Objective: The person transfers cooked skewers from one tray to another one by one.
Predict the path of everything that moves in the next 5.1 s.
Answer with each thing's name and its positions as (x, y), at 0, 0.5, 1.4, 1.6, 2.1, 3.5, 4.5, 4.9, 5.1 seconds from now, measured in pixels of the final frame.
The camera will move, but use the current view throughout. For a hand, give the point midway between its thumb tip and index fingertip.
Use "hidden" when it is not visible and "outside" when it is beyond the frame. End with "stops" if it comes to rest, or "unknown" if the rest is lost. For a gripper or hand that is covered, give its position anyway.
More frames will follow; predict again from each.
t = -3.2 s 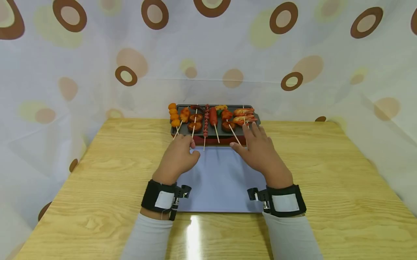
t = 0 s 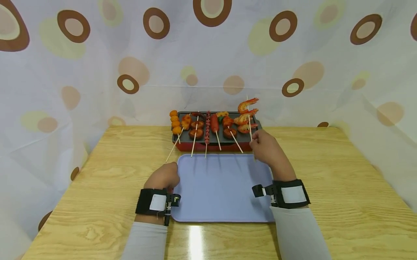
shrimp skewer: (249, 119) (255, 114) (259, 113) (262, 116) (285, 139) (261, 176) stops
right hand: (255, 140) (256, 141) (262, 137) (265, 139) (286, 159) (268, 192) (272, 149) (262, 139) (260, 141)

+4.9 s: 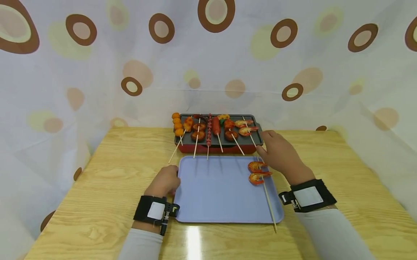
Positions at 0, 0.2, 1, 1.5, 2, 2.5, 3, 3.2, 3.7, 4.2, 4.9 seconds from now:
shrimp skewer: (248, 131) (248, 131) (249, 132) (251, 133) (253, 134) (257, 133) (262, 143) (262, 151) (260, 167) (254, 176) (253, 176)
right hand: (262, 141) (260, 143) (258, 144) (259, 149) (260, 151) (262, 152) (267, 164) (267, 172) (267, 191) (262, 195) (259, 194)

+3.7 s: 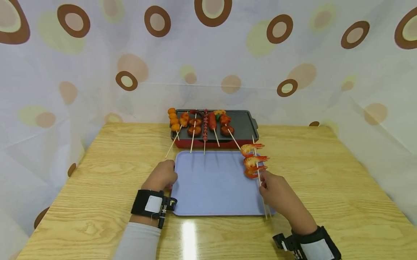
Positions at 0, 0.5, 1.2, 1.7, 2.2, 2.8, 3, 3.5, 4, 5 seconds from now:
shrimp skewer: (256, 162) (250, 170) (249, 170) stops
right hand: (263, 184) (258, 189) (255, 187) (254, 176) (251, 165) (249, 148) (246, 140) (240, 135) (235, 139) (233, 147)

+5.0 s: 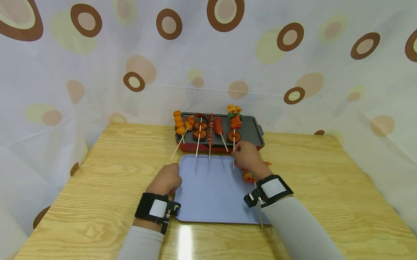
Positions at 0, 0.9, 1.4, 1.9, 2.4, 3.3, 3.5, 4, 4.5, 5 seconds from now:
mixed vegetable and meat skewer: (235, 134) (239, 134) (244, 144) (246, 150) (248, 170) (243, 185) stops
right hand: (238, 152) (242, 155) (245, 165) (248, 173) (253, 192) (249, 205) (249, 205) (249, 203) (252, 182) (249, 175)

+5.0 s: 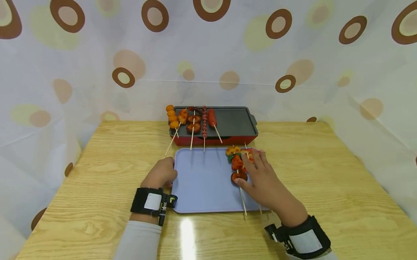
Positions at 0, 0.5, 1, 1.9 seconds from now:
right hand: (244, 165) (234, 143) (224, 129) (220, 133)

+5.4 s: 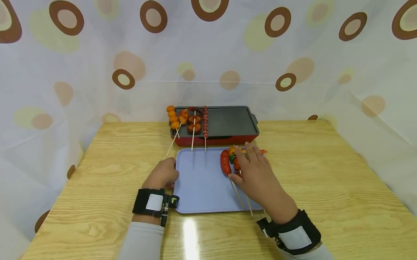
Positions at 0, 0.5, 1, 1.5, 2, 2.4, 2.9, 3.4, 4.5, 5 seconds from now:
left hand: (182, 169) (182, 168) (182, 168) (183, 168) (182, 168) (182, 170) (201, 149) (219, 147) (211, 145) (211, 145)
right hand: (237, 163) (239, 156) (268, 147) (271, 166) (271, 172) stops

